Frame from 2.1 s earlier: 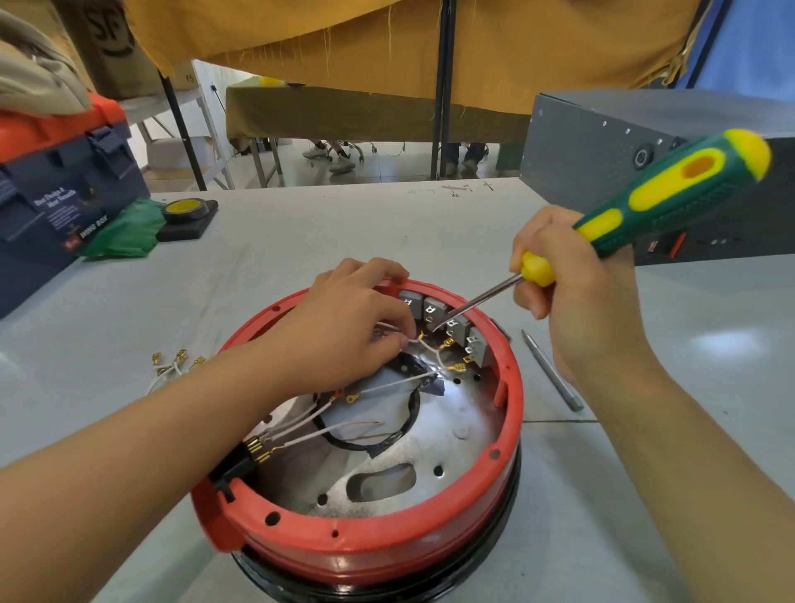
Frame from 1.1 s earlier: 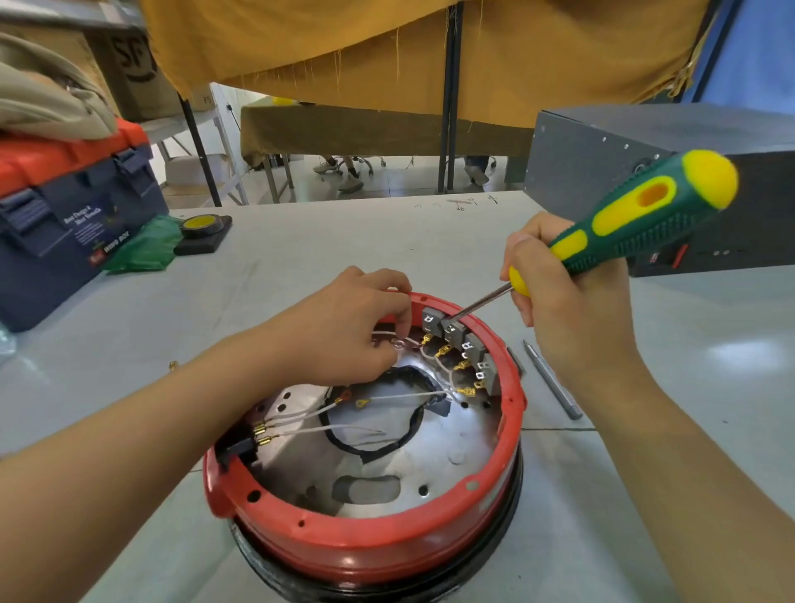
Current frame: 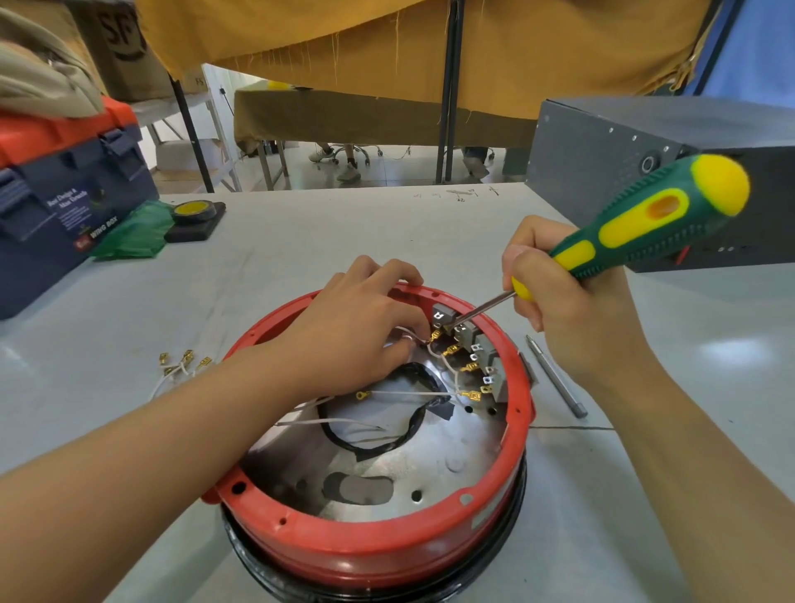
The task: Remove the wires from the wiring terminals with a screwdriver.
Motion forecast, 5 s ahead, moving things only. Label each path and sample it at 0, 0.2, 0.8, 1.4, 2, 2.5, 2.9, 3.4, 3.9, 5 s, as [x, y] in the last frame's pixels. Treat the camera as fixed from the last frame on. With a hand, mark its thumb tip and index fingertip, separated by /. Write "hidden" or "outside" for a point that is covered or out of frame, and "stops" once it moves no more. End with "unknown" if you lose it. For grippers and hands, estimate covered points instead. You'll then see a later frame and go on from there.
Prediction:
green and yellow screwdriver: [594, 249] [600, 236] [595, 235] [669, 223] [661, 232] [602, 259] [599, 259] [562, 279] [560, 277] [582, 231]
left hand: [420, 334]/[436, 332] [423, 333]/[434, 332] [428, 336]/[429, 336] [417, 333]/[436, 300] [400, 323]/[408, 265] [402, 319]/[399, 280] [406, 337]/[424, 325] [410, 337]/[428, 326] [411, 334]/[426, 326] [413, 332]/[421, 322]
right hand: [508, 257]/[522, 286] [512, 251]/[527, 282] [515, 252]/[528, 288] [571, 227]/[575, 269] [563, 231]/[566, 272] [513, 256]/[523, 289] [508, 254]/[520, 292] [476, 266]/[496, 298] [473, 270]/[494, 300] [508, 246]/[522, 279]

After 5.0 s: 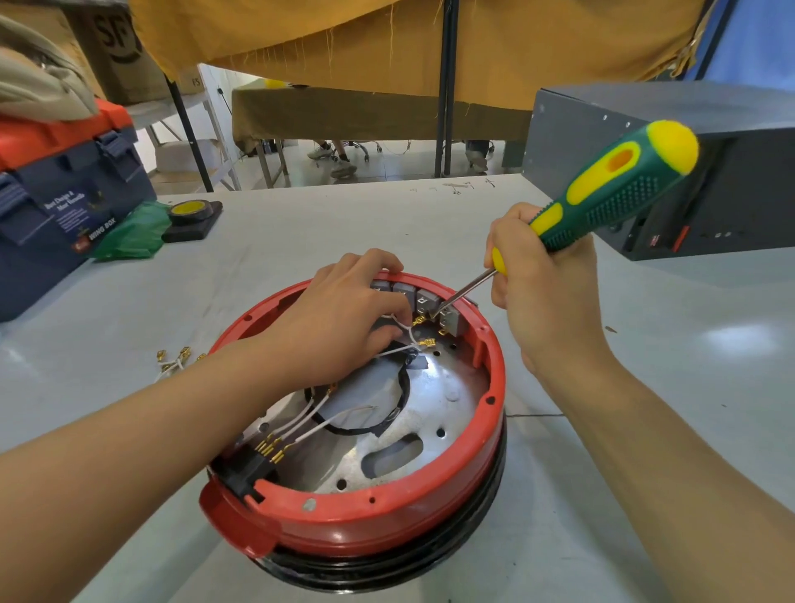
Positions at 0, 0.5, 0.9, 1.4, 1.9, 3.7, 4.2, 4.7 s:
green and yellow screwdriver: [565, 218] [565, 213] [562, 217] [599, 241] [498, 283] hidden [486, 284] [498, 276]
left hand: [405, 324]/[413, 314] [406, 322]/[412, 316] [406, 325]/[407, 325] [405, 318]/[408, 322] [405, 325]/[408, 326] [366, 311]/[408, 280] [266, 343]/[253, 299] [288, 304]/[311, 272]
right hand: [494, 235]/[508, 267] [498, 229]/[508, 261] [498, 226]/[503, 270] [524, 205]/[514, 244] [437, 265]/[443, 258] unknown

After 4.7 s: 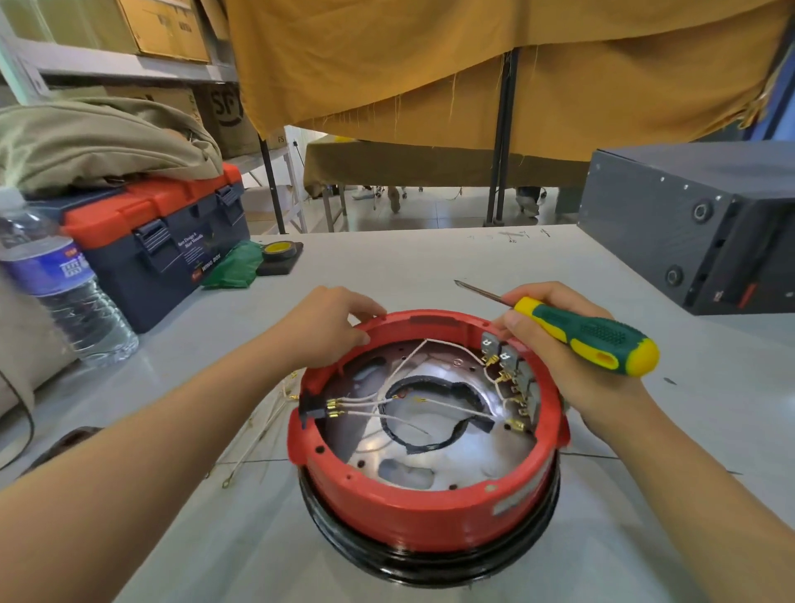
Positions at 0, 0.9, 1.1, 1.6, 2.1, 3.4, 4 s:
green and yellow screwdriver: [559, 323] [591, 314] [599, 308] [590, 314] [603, 315] [602, 347] [618, 325]
round red and black electric cooker base with wiring: [430, 438] [454, 452] [462, 452] [456, 449] [422, 450] [411, 445] [410, 445]
left hand: [368, 335]/[388, 309] [391, 332]/[404, 318] [421, 324]/[426, 311] [371, 338]/[402, 323] [410, 321]/[448, 317] [438, 334]/[455, 320] [446, 347]/[453, 338]
right hand: [511, 310]/[506, 302] [524, 301]/[524, 306] [536, 299]/[532, 320] [521, 305]/[520, 320] [529, 312]/[531, 327] [509, 334]/[517, 347] [530, 321]/[542, 340]

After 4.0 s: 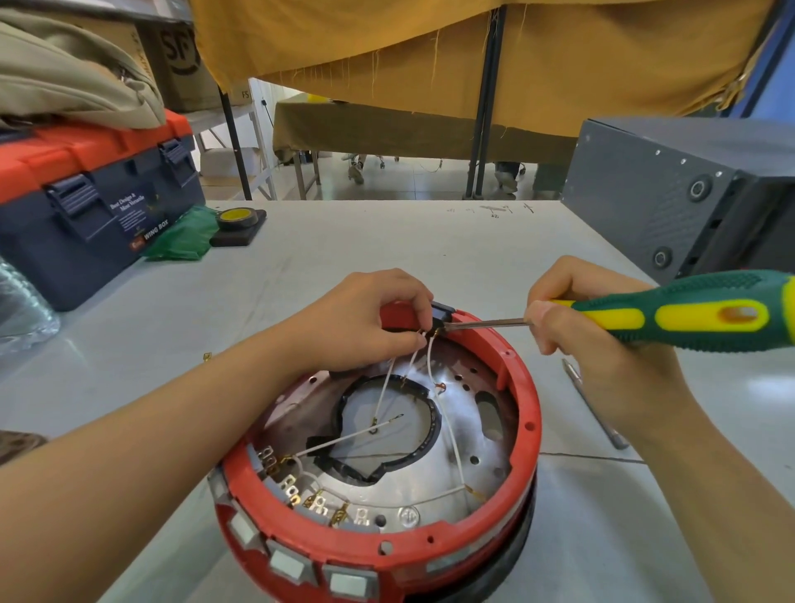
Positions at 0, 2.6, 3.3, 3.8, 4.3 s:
green and yellow screwdriver: [631, 318] [634, 315] [633, 293] [644, 307] [637, 314]
left hand: [423, 335]/[431, 324] [408, 332]/[423, 329] [409, 326]/[421, 324] [414, 330]/[428, 324] [423, 334]/[428, 329]
right hand: [524, 310]/[539, 333] [506, 296]/[521, 319] [543, 299]/[544, 320] [547, 306]/[540, 329] [532, 311]/[536, 331]

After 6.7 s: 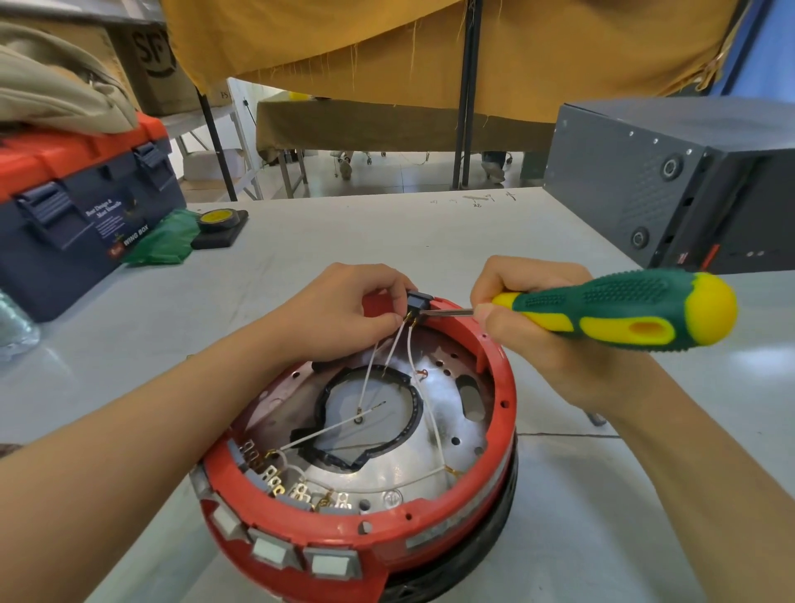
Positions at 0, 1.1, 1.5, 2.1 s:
green and yellow screwdriver: [571, 312] [609, 276] [582, 311] [596, 289]
right hand: [442, 300]/[457, 326] [508, 282]/[516, 307] [481, 301]/[484, 317] [505, 296]/[519, 321]

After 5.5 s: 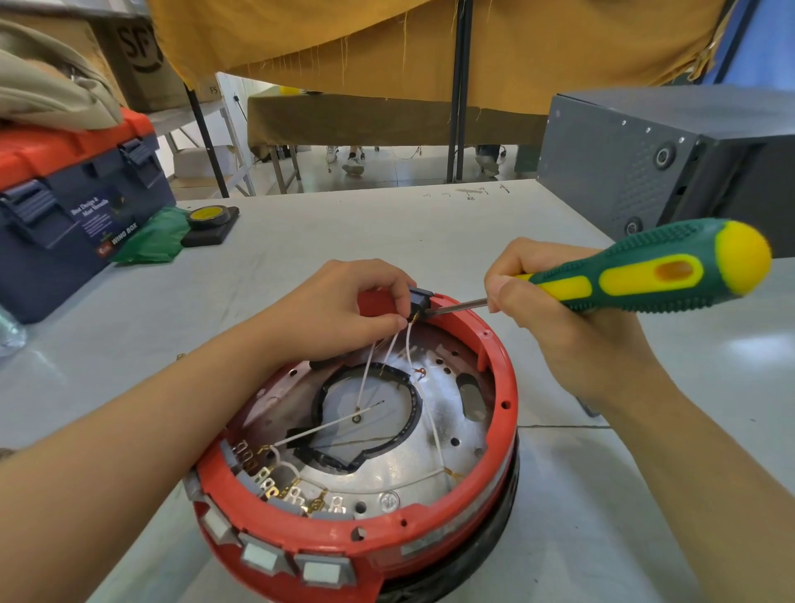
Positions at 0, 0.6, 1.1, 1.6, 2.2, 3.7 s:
green and yellow screwdriver: [589, 281] [597, 273] [611, 253] [567, 258] [608, 273] [613, 251]
right hand: [488, 288]/[510, 330] [497, 281]/[509, 311] [523, 264]/[529, 288] [492, 271]/[497, 300] [507, 280]/[515, 308] [526, 265]/[533, 288]

